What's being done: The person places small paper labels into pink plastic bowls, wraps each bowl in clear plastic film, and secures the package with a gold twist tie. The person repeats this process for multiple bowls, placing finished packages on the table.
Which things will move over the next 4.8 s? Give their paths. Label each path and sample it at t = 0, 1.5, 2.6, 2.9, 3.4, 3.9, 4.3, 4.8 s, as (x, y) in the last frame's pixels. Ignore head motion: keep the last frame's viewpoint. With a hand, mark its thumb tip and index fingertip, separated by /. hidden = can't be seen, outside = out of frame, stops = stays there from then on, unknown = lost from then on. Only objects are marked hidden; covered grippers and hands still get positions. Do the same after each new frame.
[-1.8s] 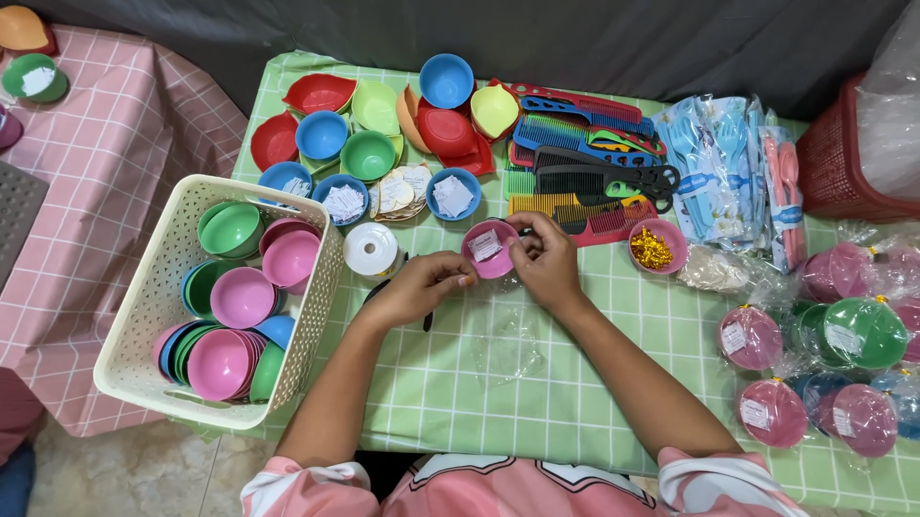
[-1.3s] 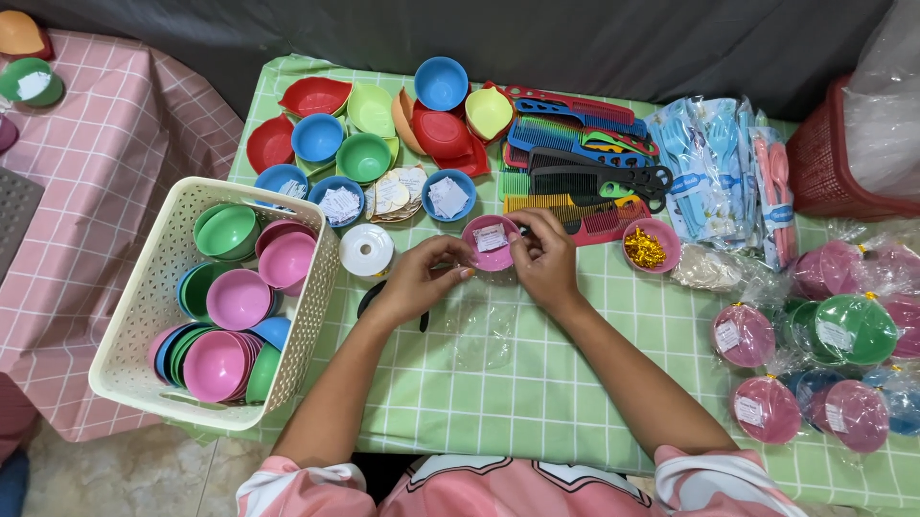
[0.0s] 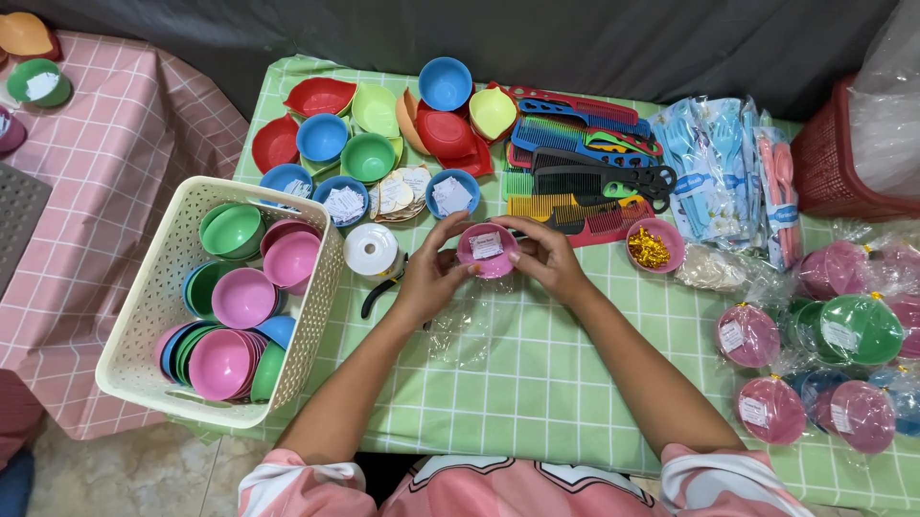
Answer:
pink bowl with paper label: (487, 250) (483, 266) (493, 275) (488, 276) (494, 277) (499, 256) stops
clear plastic bag: (467, 313) (474, 304) (485, 297) (478, 295) (489, 291) (501, 270) (500, 264) (499, 258)
left hand: (477, 266)/(464, 210) (470, 251)/(465, 230) (472, 255)/(480, 234) (466, 250)/(475, 226) (474, 254)/(472, 223) (509, 290)/(482, 227) (505, 285)/(489, 229) (511, 291)/(487, 221)
right hand: (506, 255)/(494, 219) (504, 255)/(489, 231) (504, 250)/(490, 245) (503, 254)/(493, 249) (514, 234)/(513, 237) (537, 219)/(536, 221) (520, 233)/(525, 222) (510, 232)/(519, 235)

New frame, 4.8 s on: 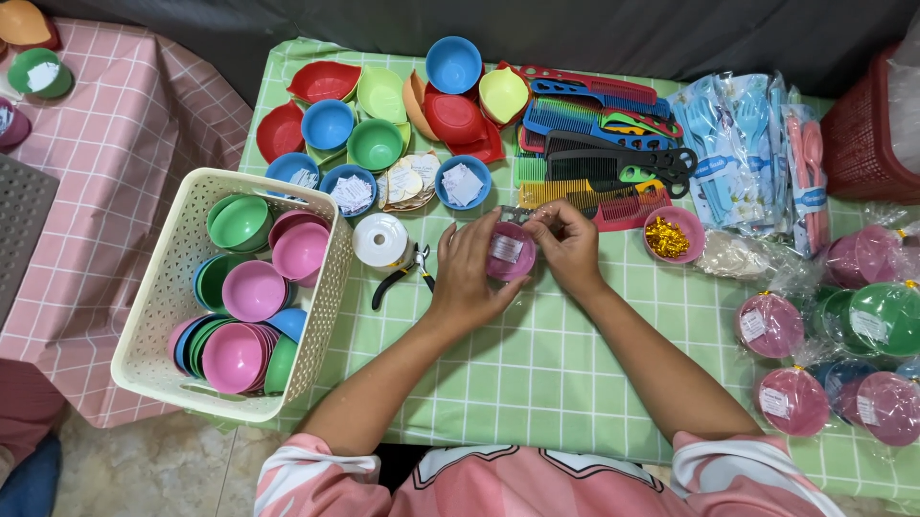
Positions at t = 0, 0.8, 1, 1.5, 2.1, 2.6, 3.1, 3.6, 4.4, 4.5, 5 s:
pink bowl with paper label: (509, 251) (504, 274) (501, 278) (508, 291) (507, 286) (499, 289) (487, 272) (506, 288) (495, 273) stops
clear plastic bag: (512, 247) (505, 264) (504, 265) (508, 280) (506, 269) (504, 263) (504, 252) (521, 266) (522, 261) (523, 260) (508, 260)
left hand: (524, 281)/(499, 209) (492, 241)/(505, 231) (492, 243)/(502, 229) (501, 248)/(505, 228) (507, 259)/(505, 236) (503, 256)/(500, 229) (515, 281)/(474, 206) (529, 310)/(516, 224) (517, 282)/(486, 210) (514, 279)/(485, 210) (513, 269)/(463, 202)
right hand: (523, 220)/(532, 223) (521, 229)/(526, 232) (519, 231)/(523, 231) (507, 245)/(512, 244) (516, 240)/(520, 231) (535, 234)/(531, 201) (528, 237)/(529, 197) (526, 238)/(521, 205) (547, 216)/(542, 180) (546, 218)/(542, 180) (530, 227)/(533, 182)

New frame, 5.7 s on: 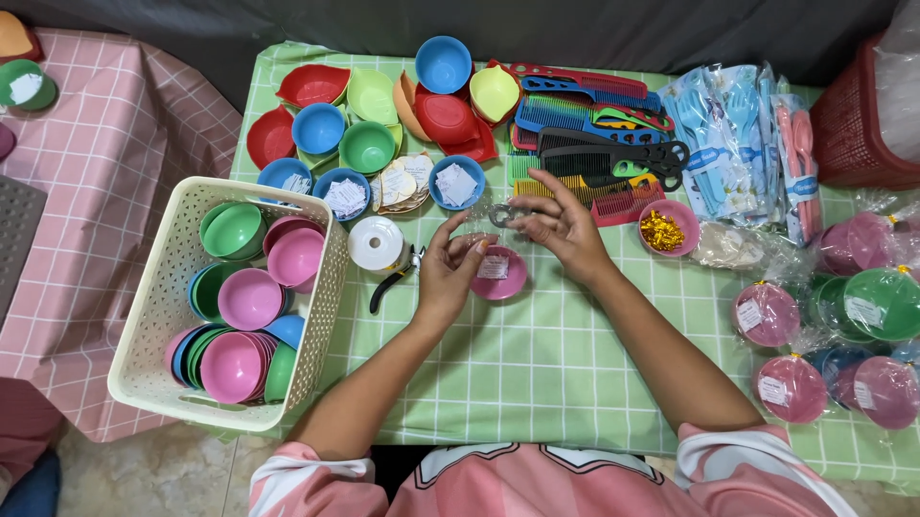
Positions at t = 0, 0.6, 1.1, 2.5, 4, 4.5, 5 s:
pink bowl with paper label: (497, 273) (505, 280) (505, 281) (505, 282) (494, 266) (485, 285) (493, 335)
clear plastic bag: (496, 248) (503, 255) (504, 256) (505, 257) (490, 246) (478, 264) (474, 316)
left hand: (484, 247)/(468, 211) (489, 250)/(483, 223) (490, 253)/(483, 223) (493, 257)/(484, 223) (488, 253)/(468, 212) (477, 246)/(450, 213) (455, 270)/(472, 254)
right hand: (525, 224)/(533, 171) (673, 206)/(667, 203) (666, 227)/(653, 206) (700, 212)/(693, 218) (501, 243)/(493, 236) (493, 259)/(482, 252) (485, 303)/(472, 305)

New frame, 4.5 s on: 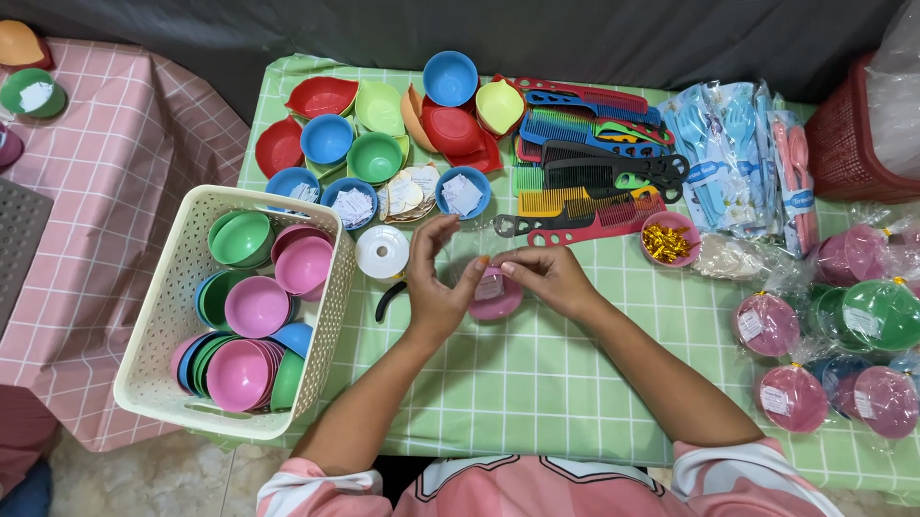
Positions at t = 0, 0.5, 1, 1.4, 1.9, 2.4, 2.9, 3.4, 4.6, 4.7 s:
pink bowl with paper label: (493, 293) (500, 342) (502, 339) (498, 269) (495, 271) (486, 269) (485, 269) (488, 266) (490, 276) (491, 276)
clear plastic bag: (486, 273) (482, 324) (483, 320) (495, 255) (498, 260) (490, 259) (489, 256) (492, 256) (493, 263) (493, 263)
left hand: (486, 254)/(459, 222) (464, 278)/(481, 262) (468, 268)/(473, 259) (483, 249)/(480, 219) (502, 257)/(496, 238) (496, 258)/(491, 240) (494, 259)/(493, 246) (497, 261)/(496, 253) (493, 254)/(493, 250) (493, 254)/(493, 249)
right hand: (500, 268)/(488, 261) (492, 311)/(480, 313) (493, 307)/(480, 307) (515, 245)/(501, 241) (508, 248)/(506, 237) (503, 255)/(500, 241) (502, 252)/(501, 241) (506, 247)/(500, 245) (499, 254)/(489, 246) (497, 254)/(489, 247)

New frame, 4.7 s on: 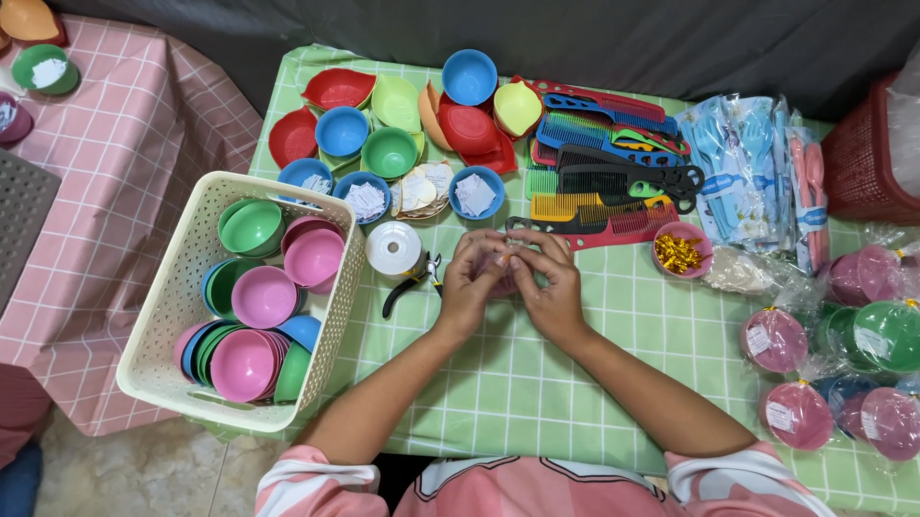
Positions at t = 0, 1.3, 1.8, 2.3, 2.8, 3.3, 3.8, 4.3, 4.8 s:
pink bowl with paper label: (503, 280) (512, 287) (506, 280) (504, 285) (499, 290) (510, 293) (511, 299) (513, 288) (507, 292)
clear plastic bag: (506, 267) (514, 268) (509, 264) (507, 267) (500, 281) stops
left hand: (506, 258)/(506, 253) (513, 262)/(506, 244) (507, 261)/(508, 252) (511, 261)/(513, 247) (506, 261)/(492, 252) (512, 265)/(487, 222) (509, 262)/(503, 253) stops
right hand: (511, 257)/(502, 251) (526, 250)/(512, 252) (521, 255)/(512, 257) (512, 262)/(504, 257) (501, 275)/(494, 275) (513, 261)/(505, 269) (516, 259)/(512, 266) (514, 259)/(513, 262) (511, 265)/(508, 266)

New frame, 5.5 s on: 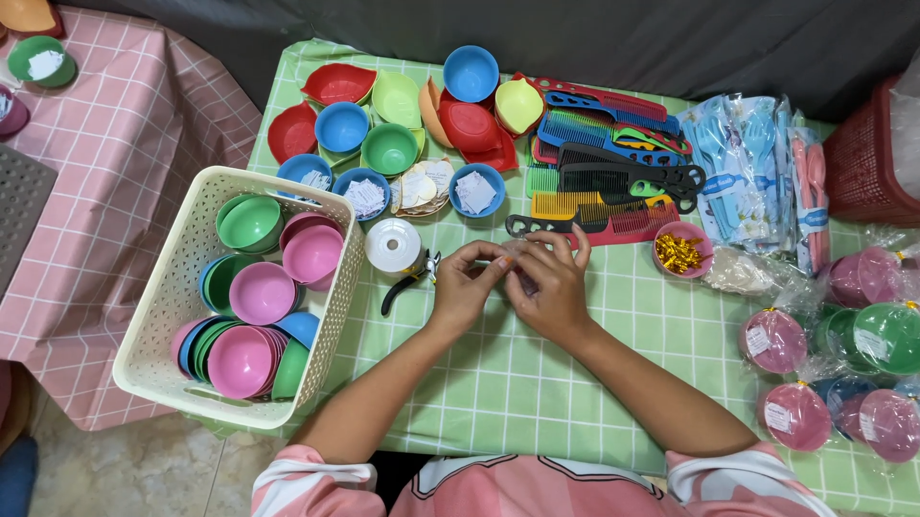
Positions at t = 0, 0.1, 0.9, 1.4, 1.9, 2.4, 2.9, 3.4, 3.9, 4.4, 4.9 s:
clear plastic bag: (516, 274) (516, 274) (500, 269) (497, 269) (505, 262) (515, 277) (502, 264) (524, 275) (521, 289) (513, 297) (519, 284)
left hand: (508, 258)/(507, 253) (504, 257)/(502, 253) (502, 253)/(507, 249) (497, 250)/(510, 242) (492, 248)/(490, 223) (511, 272)/(488, 228) (487, 250)/(487, 232) (514, 265)/(519, 248) (515, 269)/(521, 255) (510, 272)/(506, 273) (520, 283)/(524, 262)
right hand: (508, 271)/(507, 260) (508, 269)/(507, 261) (507, 272)/(506, 271) (504, 272)/(505, 271) (508, 268)/(506, 270) (515, 262)/(510, 268) (504, 272)/(500, 274) (525, 251)/(511, 241) (514, 264)/(506, 234) (502, 269)/(493, 262) (515, 262)/(502, 255)

